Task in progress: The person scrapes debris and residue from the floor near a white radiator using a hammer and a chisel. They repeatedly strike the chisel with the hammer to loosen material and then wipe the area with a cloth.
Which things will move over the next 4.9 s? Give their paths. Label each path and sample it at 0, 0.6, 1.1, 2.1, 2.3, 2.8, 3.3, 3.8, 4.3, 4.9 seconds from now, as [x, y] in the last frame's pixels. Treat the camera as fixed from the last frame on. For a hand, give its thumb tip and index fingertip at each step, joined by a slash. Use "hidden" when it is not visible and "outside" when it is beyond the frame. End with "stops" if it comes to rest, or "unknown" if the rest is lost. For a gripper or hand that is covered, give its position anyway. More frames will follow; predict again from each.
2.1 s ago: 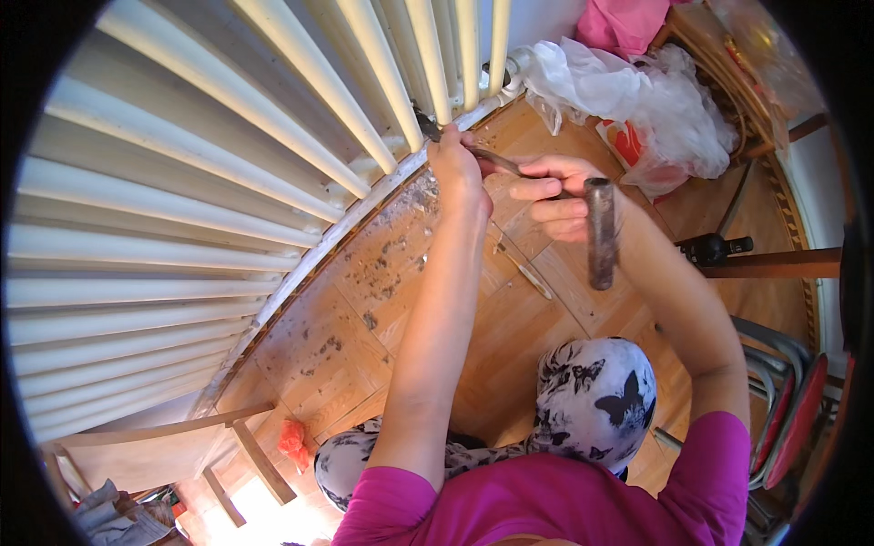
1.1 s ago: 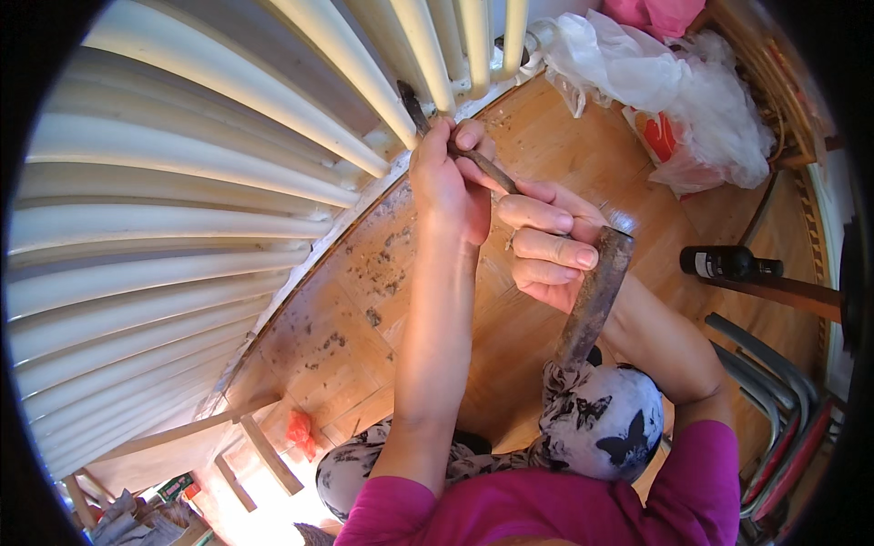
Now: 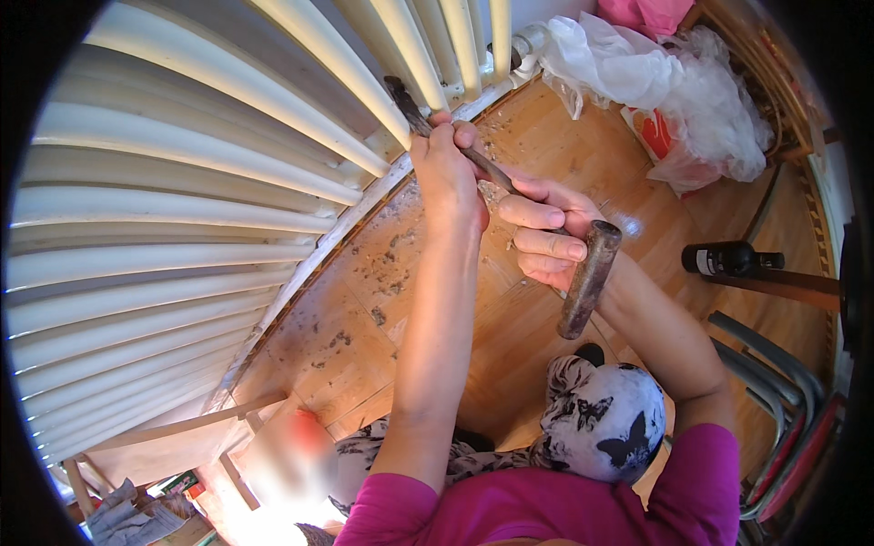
rusty metal scraper with T-handle: [492, 171] [506, 295] [502, 345] [511, 348] [510, 349] [512, 349] [512, 349] [513, 347] [516, 350] [516, 354]
white and yellow toothbrush: hidden [542, 265] [528, 259] [476, 139] [470, 142] [474, 150] [453, 130] [515, 134] outside hidden
left hand: [450, 128]/[450, 121] [489, 248]/[500, 265] [499, 322]/[482, 330] [512, 343]/[489, 324] [515, 343]/[490, 324] [516, 343]/[489, 320] [515, 345]/[490, 323] [519, 341]/[493, 320] [518, 346]/[492, 321] [521, 351]/[492, 324]
right hand: [524, 178]/[527, 187] [568, 288]/[578, 272] [552, 272]/[555, 267] [493, 167]/[479, 169] [496, 165]/[478, 131] [485, 166]/[469, 134] [468, 143]/[449, 115] [563, 148]/[564, 149] outside outside

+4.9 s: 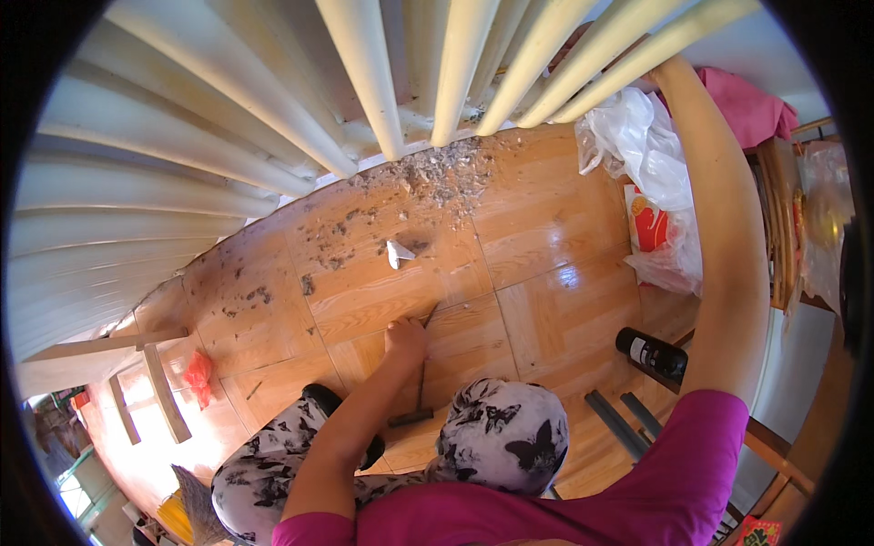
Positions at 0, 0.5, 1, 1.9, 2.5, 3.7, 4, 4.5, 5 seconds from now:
white and yellow toothbrush: hidden hidden hidden hidden [629, 89] [494, 210] [448, 125] [469, 159] [470, 191]
right hand: [601, 55]/[592, 46] [595, 60]/[589, 51] [590, 47]/[586, 37] [573, 60]/[570, 52] [657, 100]/[659, 112] [507, 254]/[492, 225] [455, 174]/[443, 137] [474, 205]/[469, 174] [476, 230]/[466, 207]

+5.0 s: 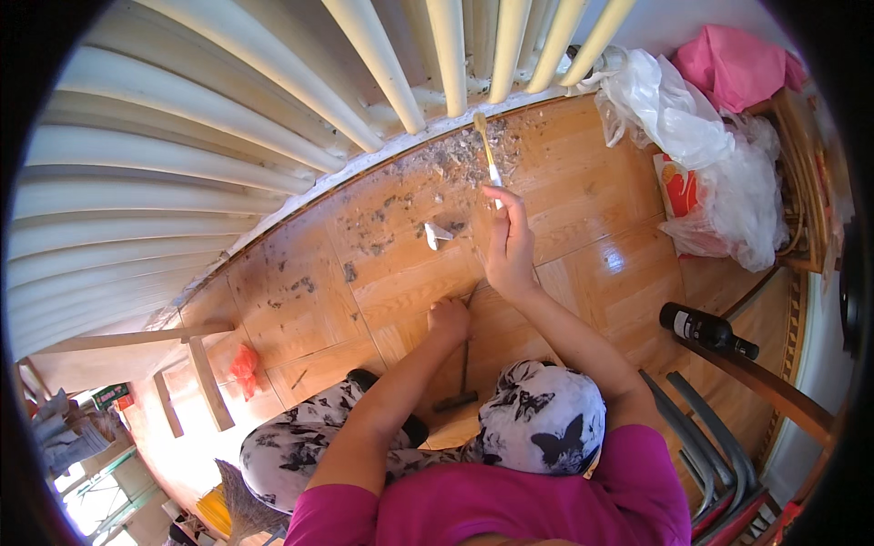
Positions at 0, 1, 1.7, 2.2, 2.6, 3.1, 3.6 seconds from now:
white and yellow toothbrush: [493, 169] [594, 153] [552, 103] [565, 105] [556, 102] [559, 122] [543, 150]
left hand: [470, 337]/[449, 305] [476, 328]/[457, 305] [469, 316]/[463, 309] [475, 318]/[467, 308] [474, 319]/[465, 308] [472, 327]/[457, 309] [466, 339]/[444, 310]
right hand: [503, 209]/[490, 186] [610, 164]/[599, 167] [568, 105]/[581, 135] [575, 110]/[588, 142] [579, 107]/[588, 124] [558, 114]/[587, 144] [561, 163]/[558, 167]

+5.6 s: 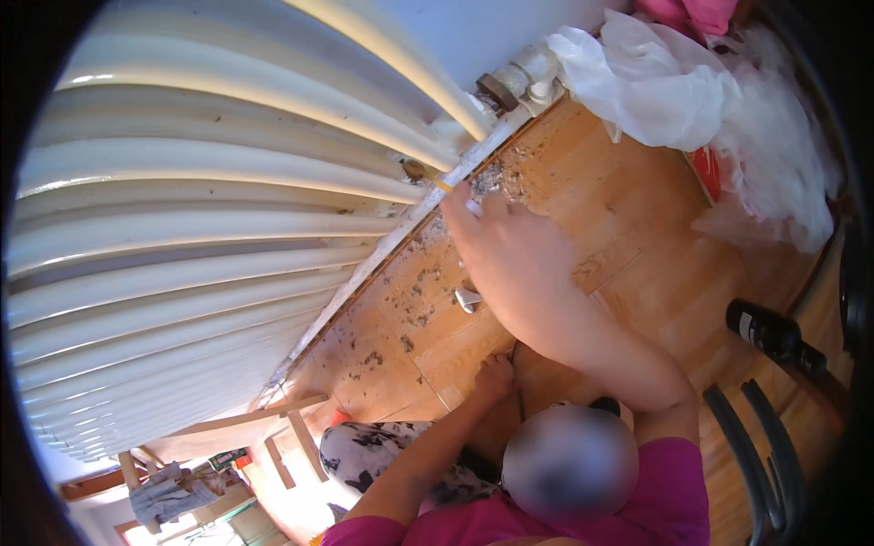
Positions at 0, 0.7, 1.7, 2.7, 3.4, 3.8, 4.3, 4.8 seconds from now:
white and yellow toothbrush: [459, 195] [468, 220] [477, 216] [454, 210] [532, 154] [533, 137] [539, 166] [476, 174]
right hand: [475, 226]/[469, 197] [501, 245]/[485, 212] [496, 236]/[479, 210] [467, 223]/[462, 217] [538, 167]/[532, 140] [558, 181]/[551, 152] [561, 193]/[560, 191] [510, 217]/[497, 176]

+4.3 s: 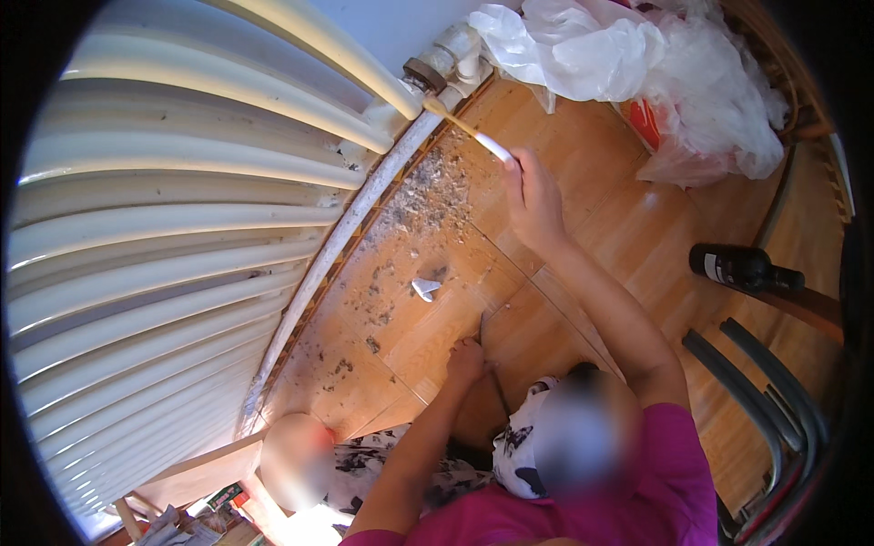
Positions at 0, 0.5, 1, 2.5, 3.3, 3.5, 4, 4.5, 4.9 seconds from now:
white and yellow toothbrush: [482, 138] [409, 148] [487, 221] hidden hidden hidden hidden hidden hidden
left hand: [498, 366]/[469, 346] [499, 363]/[469, 343] [502, 364]/[472, 342] [490, 371]/[472, 351] [463, 417]/[454, 406] [455, 408]/[443, 392] [453, 400]/[443, 379] [451, 387]/[444, 374] [450, 391]/[443, 377]
right hand: [510, 162]/[509, 162] [454, 191]/[432, 147] [506, 240]/[501, 218] [432, 107]/[441, 102] [463, 88]/[458, 94] [433, 127]/[429, 141] [448, 102]/[450, 115] [447, 103]/[447, 109] [442, 103]/[444, 103]

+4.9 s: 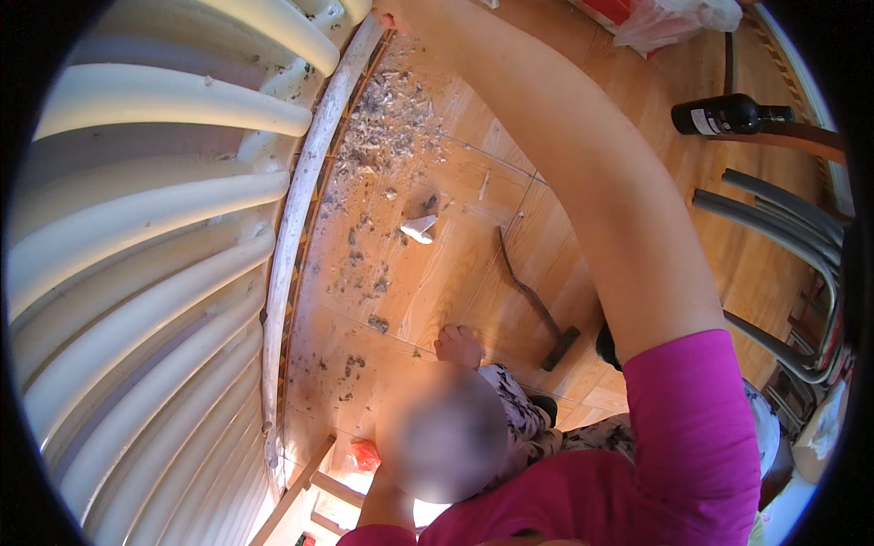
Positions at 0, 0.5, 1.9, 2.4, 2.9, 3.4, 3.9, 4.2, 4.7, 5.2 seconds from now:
white and yellow toothbrush: hidden hidden hidden hidden [324, 114] [326, 115] [329, 117] [330, 118] [306, 179] [287, 244]
left hand: [473, 347]/[460, 336] [474, 339]/[461, 330] [470, 333]/[464, 331] [466, 332]/[460, 331] [470, 330]/[464, 328] stops
right hand: [363, 25]/[363, 26] [372, 73]/[356, 57] [335, 129]/[326, 122] [309, 138]/[309, 162] [329, 137]/[328, 126] [301, 186]/[303, 191] [359, 68]/[355, 70] [340, 137]/[337, 141] [332, 164]/[330, 163] [294, 258]/[294, 269]

